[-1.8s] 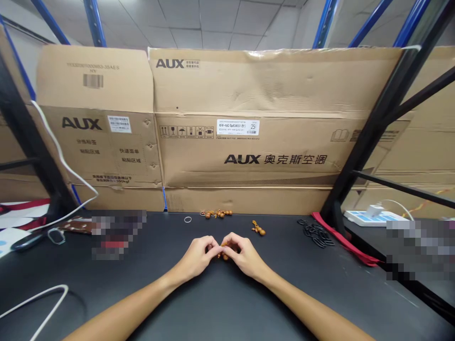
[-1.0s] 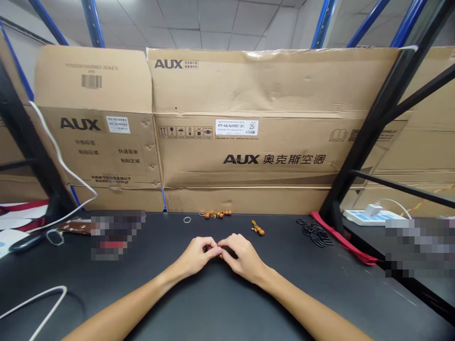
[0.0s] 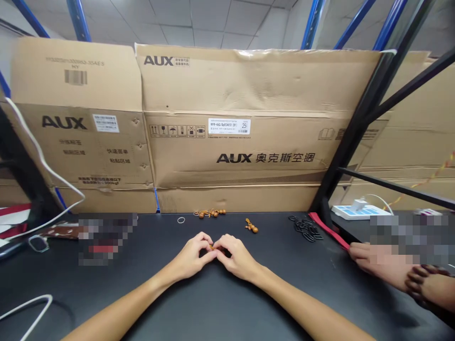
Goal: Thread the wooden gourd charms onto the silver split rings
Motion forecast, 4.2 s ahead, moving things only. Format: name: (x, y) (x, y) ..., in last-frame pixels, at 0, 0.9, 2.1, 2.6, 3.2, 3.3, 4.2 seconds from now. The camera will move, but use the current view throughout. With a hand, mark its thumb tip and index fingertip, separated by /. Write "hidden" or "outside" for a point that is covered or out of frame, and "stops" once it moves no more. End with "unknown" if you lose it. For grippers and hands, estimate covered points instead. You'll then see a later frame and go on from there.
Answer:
silver split ring: (181, 220) (181, 220) (181, 220) (181, 220) (181, 220) (181, 220) (208, 240)
wooden gourd charm: (215, 248) (218, 241) (213, 243) (205, 217) stops
silver split ring: (214, 248) (214, 245) (208, 243) (199, 218) stops
left hand: (218, 251)/(213, 259) (215, 249)/(214, 256) (210, 247)/(208, 248) (209, 249)/(209, 235) (210, 249)/(209, 235) (210, 250)/(209, 235) (207, 246)/(212, 245)
right hand: (216, 251)/(214, 254) (219, 244)/(218, 247) (221, 242)/(222, 244) (216, 254)/(214, 237) unknown

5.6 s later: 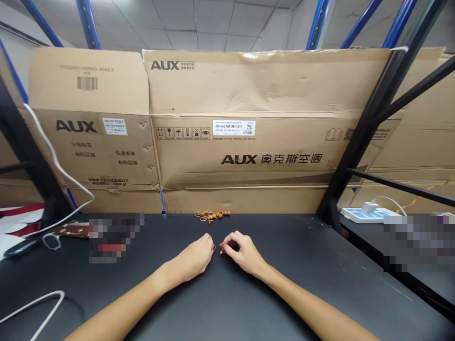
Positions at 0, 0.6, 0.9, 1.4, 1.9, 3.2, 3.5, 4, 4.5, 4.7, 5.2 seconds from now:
wooden gourd charm: (223, 249) (223, 255) (226, 255) (226, 257) (220, 258) (224, 245) (223, 251) (220, 249) (221, 249) (224, 243) (225, 241)
right hand: (226, 244)/(224, 249) (221, 246)/(225, 251) (221, 246)/(225, 245) (223, 247)/(225, 250) (222, 250)/(220, 252) (227, 247)/(225, 245) (224, 252)/(220, 250) (223, 251)/(219, 251) (223, 251)/(219, 250) (226, 243)/(224, 243) (228, 241)/(225, 238)

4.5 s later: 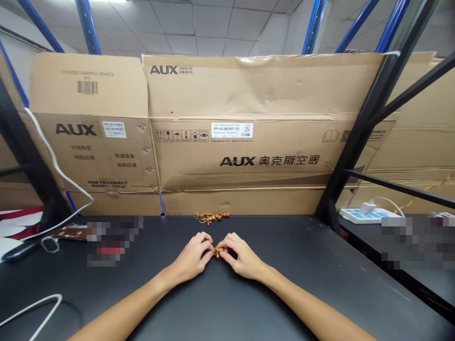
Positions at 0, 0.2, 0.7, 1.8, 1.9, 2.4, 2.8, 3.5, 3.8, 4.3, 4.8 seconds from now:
wooden gourd charm: (220, 251) (223, 245) (224, 243) (213, 220) (213, 220) (213, 220) (213, 220) (206, 223) (219, 245) (221, 243) (219, 249)
left hand: (213, 251)/(215, 256) (214, 253)/(215, 256) (213, 250)/(216, 253) (214, 254)/(216, 241) (214, 254)/(217, 241) (214, 254)/(216, 241) (214, 254)/(216, 241) (208, 240)/(208, 231) (216, 255)/(220, 254) (218, 256)/(219, 252) (217, 255)/(217, 256)
right hand: (222, 253)/(218, 252) (225, 245)/(223, 245) (227, 243)/(224, 239) (219, 257)/(217, 240) unknown

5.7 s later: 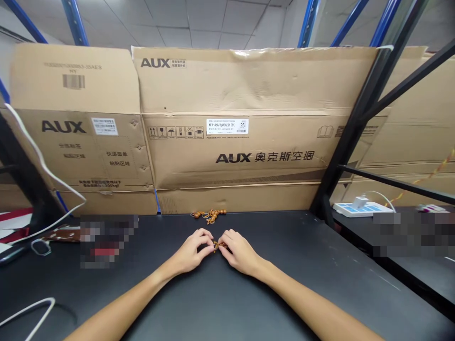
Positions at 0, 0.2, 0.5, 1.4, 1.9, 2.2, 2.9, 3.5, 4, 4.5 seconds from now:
wooden gourd charm: (220, 245) (219, 250) (222, 243) (221, 244) (224, 241) (233, 227) (243, 233) stops
silver split ring: (214, 246) (214, 245) (214, 244) (215, 247) (205, 235) (200, 233) (185, 228) stops
wooden gourd charm: (211, 219) (211, 219) (211, 219) (211, 219) (211, 219) (211, 219) (218, 250) (219, 248) stops
left hand: (214, 247)/(214, 253) (215, 253)/(212, 257) (212, 248)/(213, 253) (214, 251)/(216, 256) (205, 240)/(206, 243) (207, 235)/(211, 224) (210, 255)/(213, 250) (211, 253)/(210, 256) stops
right hand: (221, 247)/(219, 249) (218, 251)/(218, 254) (221, 245)/(220, 247) (221, 243)/(220, 246) (224, 239)/(223, 241) (231, 234)/(229, 229) (218, 252)/(217, 251) (219, 249)/(215, 249) (217, 250)/(213, 250) (217, 246)/(214, 246)

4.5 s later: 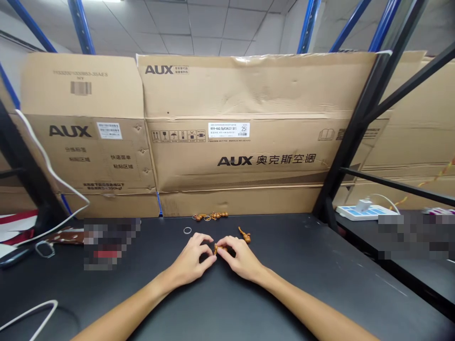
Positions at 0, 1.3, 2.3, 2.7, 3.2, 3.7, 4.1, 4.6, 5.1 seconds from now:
wooden gourd charm: (219, 249) (227, 243) (235, 233) stops
silver split ring: (214, 251) (197, 232) stops
wooden gourd charm: (199, 218) (199, 218) (221, 249) (218, 249) (223, 254) (220, 250) stops
left hand: (214, 257)/(213, 260) (197, 239)/(201, 234) (214, 256)/(220, 254) (217, 260)/(217, 257) (219, 260)/(217, 258) (217, 251)/(219, 256) stops
right hand: (219, 249)/(216, 249) (228, 241)/(223, 241) (226, 248)/(220, 251) (221, 245)/(219, 246) (218, 247)/(220, 246) (220, 250)/(218, 252) (219, 252)/(220, 255) (220, 250)/(220, 254) (218, 255)/(219, 259)

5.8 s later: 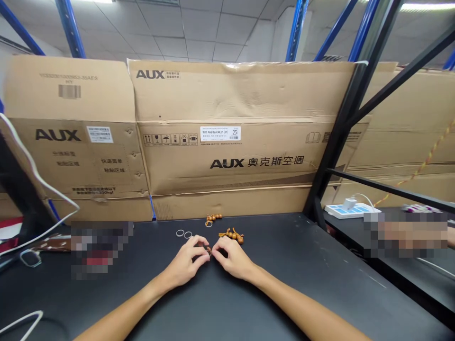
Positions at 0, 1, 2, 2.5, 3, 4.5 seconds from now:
wooden gourd charm: (213, 250) (222, 237) hidden hidden hidden hidden
silver split ring: (209, 250) (199, 239) (199, 236) (199, 236) (199, 236) hidden
wooden gourd charm: (211, 218) (211, 218) (212, 253) (213, 247) (217, 245) (219, 240)
silver split ring: (209, 224) (209, 224) (209, 241) (210, 252) (211, 251) (213, 247)
left hand: (208, 255)/(210, 263) (194, 244)/(198, 241) (211, 260)/(216, 259) (210, 256)/(211, 260) (210, 255)/(211, 258) (208, 252)/(211, 256)
right hand: (214, 252)/(214, 258) (222, 239)/(221, 240) (218, 254)/(210, 247) (215, 250)/(215, 251) (217, 248)/(216, 248) (218, 244)/(216, 242)

